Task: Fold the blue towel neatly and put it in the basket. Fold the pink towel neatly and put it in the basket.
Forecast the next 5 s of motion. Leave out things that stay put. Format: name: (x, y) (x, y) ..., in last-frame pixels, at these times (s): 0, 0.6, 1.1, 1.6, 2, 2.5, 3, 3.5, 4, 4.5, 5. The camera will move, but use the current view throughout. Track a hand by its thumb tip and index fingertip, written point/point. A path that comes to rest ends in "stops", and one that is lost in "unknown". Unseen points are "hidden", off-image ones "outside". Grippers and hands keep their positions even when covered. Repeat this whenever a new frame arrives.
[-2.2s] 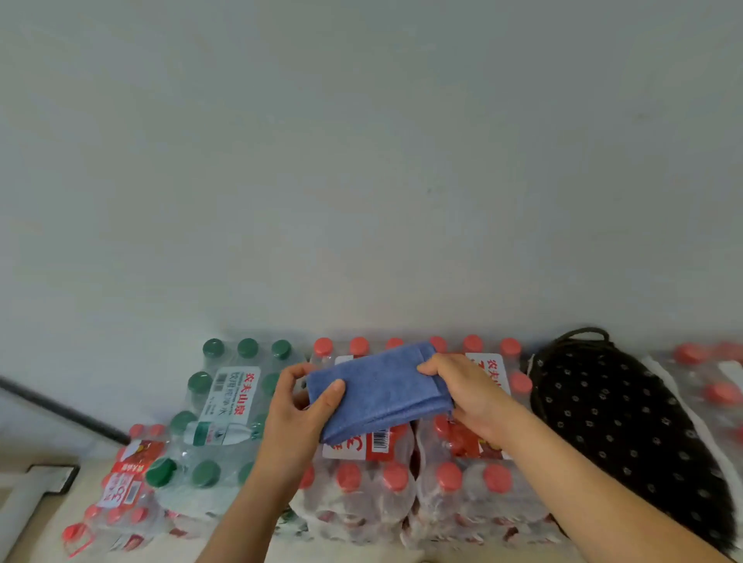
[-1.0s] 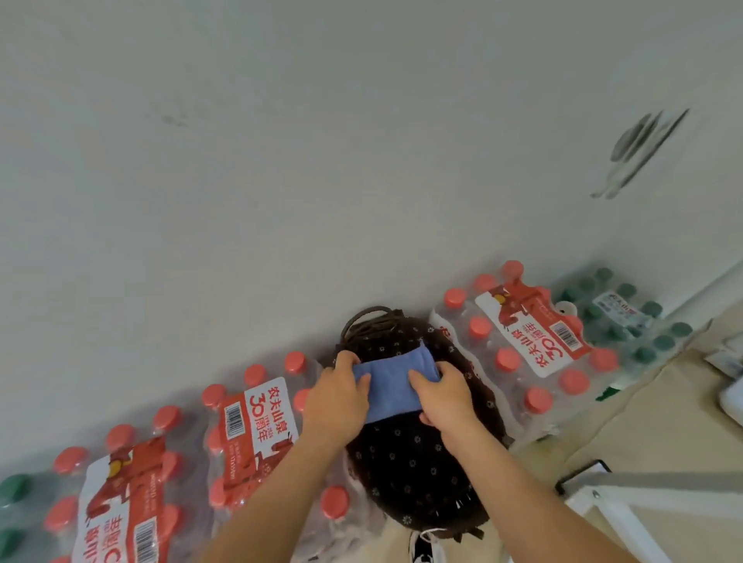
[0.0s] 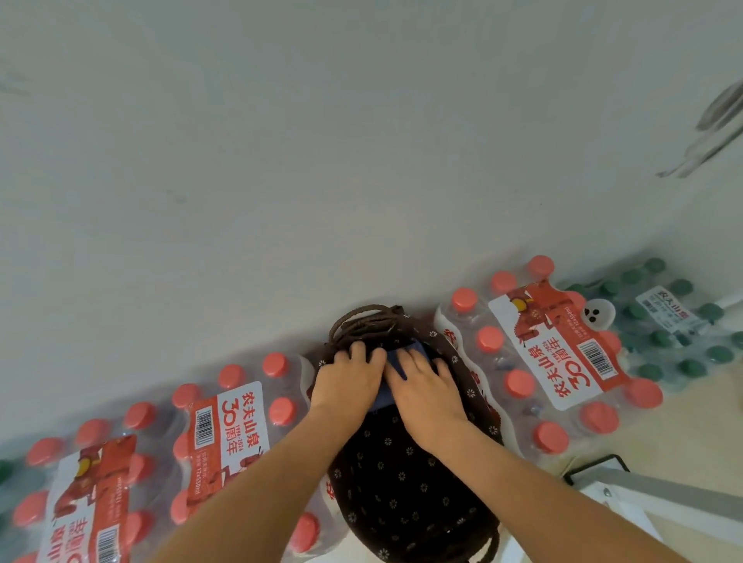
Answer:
blue towel: (389, 375) (391, 372) (392, 372) (393, 373) (423, 359) stops
left hand: (360, 378)/(367, 352) (363, 402)/(367, 362) (368, 411)/(367, 367) (368, 405)/(367, 370) (239, 467)/(262, 448) outside unknown
right hand: (403, 402)/(388, 358) (418, 399)/(411, 370) (426, 408)/(427, 374) (401, 410)/(392, 362) (271, 445)/(257, 441) outside outside outside outside outside outside

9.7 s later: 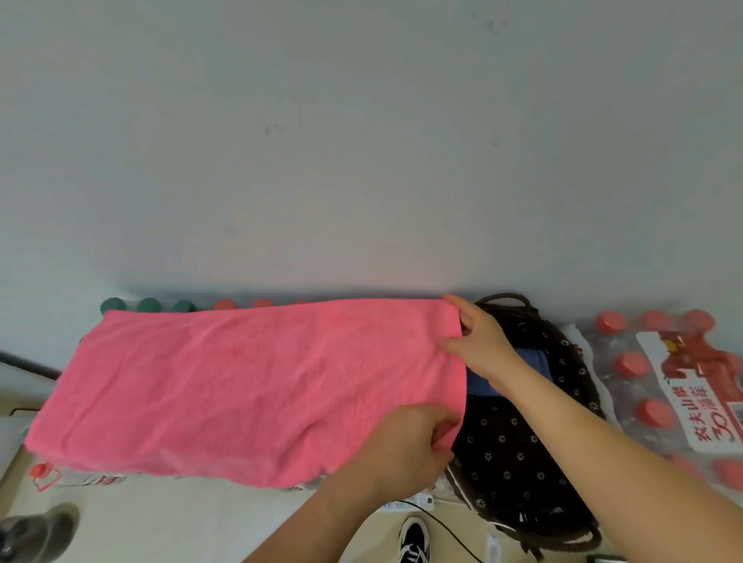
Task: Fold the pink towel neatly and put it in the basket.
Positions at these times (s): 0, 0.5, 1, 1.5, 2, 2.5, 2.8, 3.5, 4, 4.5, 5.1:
pink towel: (261, 389) (257, 394) (261, 392) (225, 393) (202, 388) (201, 385) (218, 377) (297, 390) (319, 386) (316, 384) (294, 378)
left hand: (449, 446)/(455, 435) (442, 437)/(447, 406) (90, 390)/(109, 373) (64, 394)/(63, 404) (36, 402)/(29, 371) (20, 399)/(28, 395) (17, 426)/(29, 423) (206, 383)/(208, 363) (373, 419)/(377, 399) (395, 411)/(399, 395) (360, 382)/(367, 367)
right hand: (446, 347)/(441, 299) (447, 327)/(435, 298) (215, 326)/(200, 319) (132, 321)/(134, 320) (126, 285)/(136, 287) (94, 322)/(95, 292) (86, 394)/(119, 367) (355, 406)/(363, 361) (412, 467)/(427, 442) (407, 416)/(414, 372) (367, 392)/(372, 392)

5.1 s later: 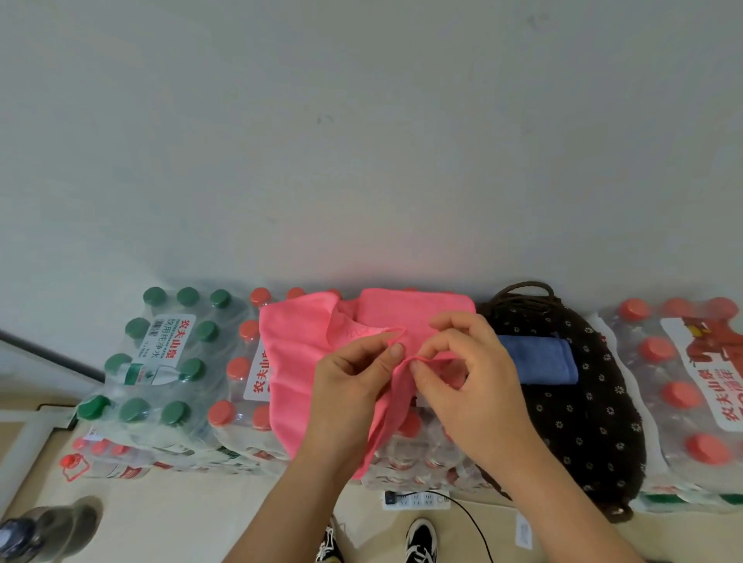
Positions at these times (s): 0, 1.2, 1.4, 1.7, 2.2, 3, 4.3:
pink towel: (337, 354) (327, 344) (323, 337) (344, 330) (341, 273) (301, 333) (320, 390)
left hand: (406, 352)/(411, 338) (404, 334)/(426, 322) (399, 335)/(415, 318) (383, 369)/(379, 350) (175, 287)/(177, 275) (71, 216)/(75, 217) (189, 483)/(228, 486)
right hand: (410, 363)/(416, 362) (403, 330)/(402, 316) (404, 331)/(387, 304) (412, 272)/(405, 270) (438, 93)/(428, 82) (470, 147)/(451, 146) (432, 484)/(420, 480)

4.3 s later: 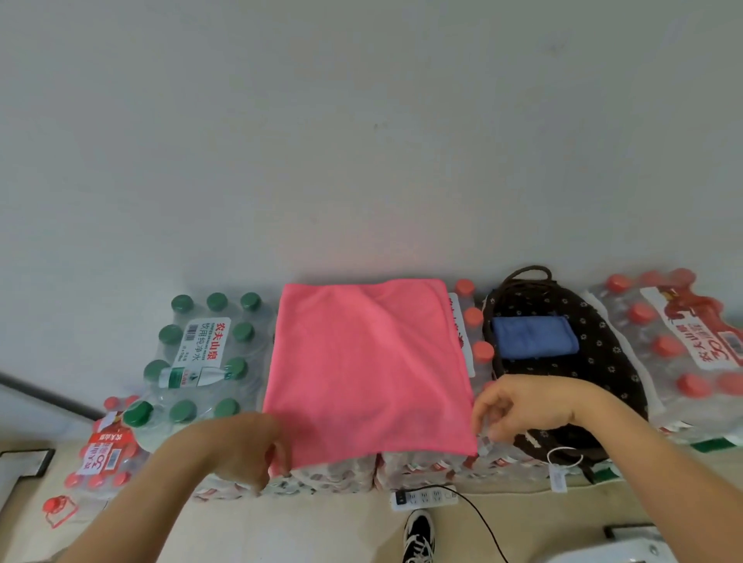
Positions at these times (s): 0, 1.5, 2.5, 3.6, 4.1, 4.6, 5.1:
pink towel: (369, 371) (387, 360) (380, 363) (370, 363) (370, 361) (375, 357) (379, 342)
left hand: (259, 469)/(293, 470) (426, 272)/(429, 271) (376, 284)/(381, 279) (302, 304)/(295, 301) (297, 286)/(295, 276) (294, 288)/(294, 282) (285, 255)/(281, 265)
right hand: (486, 438)/(474, 437) (433, 284)/(448, 301) (436, 281)/(441, 281) (437, 288)/(438, 280) (441, 281)/(440, 271) (429, 272)/(423, 269) (444, 262)/(438, 261)

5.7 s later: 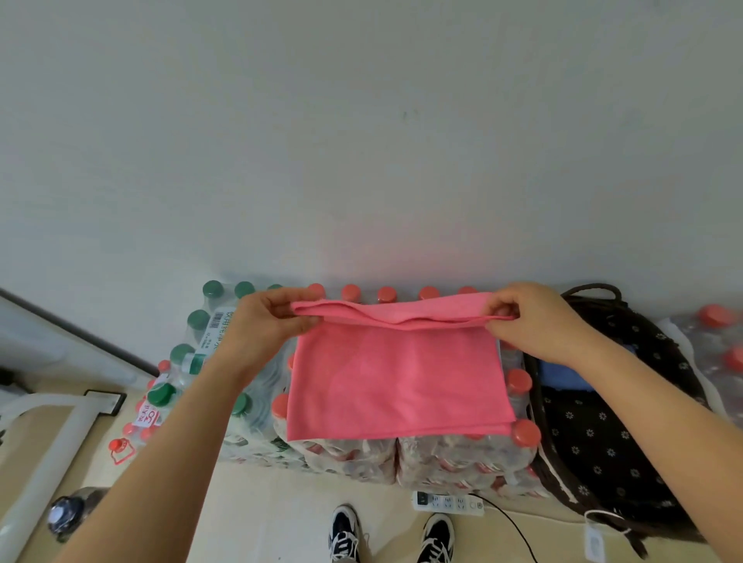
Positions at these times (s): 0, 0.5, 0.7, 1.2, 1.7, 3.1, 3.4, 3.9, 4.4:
pink towel: (398, 369) (401, 338) (408, 346) (417, 357) (421, 344) (385, 323) (368, 333) (296, 361) (292, 360)
left hand: (318, 322)/(322, 298) (309, 229)/(308, 220) (361, 243)/(368, 225) (410, 241)/(426, 233) (433, 231)/(422, 222) (433, 155)/(420, 167) (234, 176)/(247, 204) (201, 305)/(196, 319) (226, 322)/(228, 306)
right hand: (491, 327)/(480, 325) (491, 253)/(502, 253) (453, 255)/(457, 256) (427, 246)/(423, 232) (421, 236)/(421, 222) (431, 332)/(403, 287) (459, 328)/(434, 316) (353, 323)/(353, 316) (346, 329)/(345, 313)

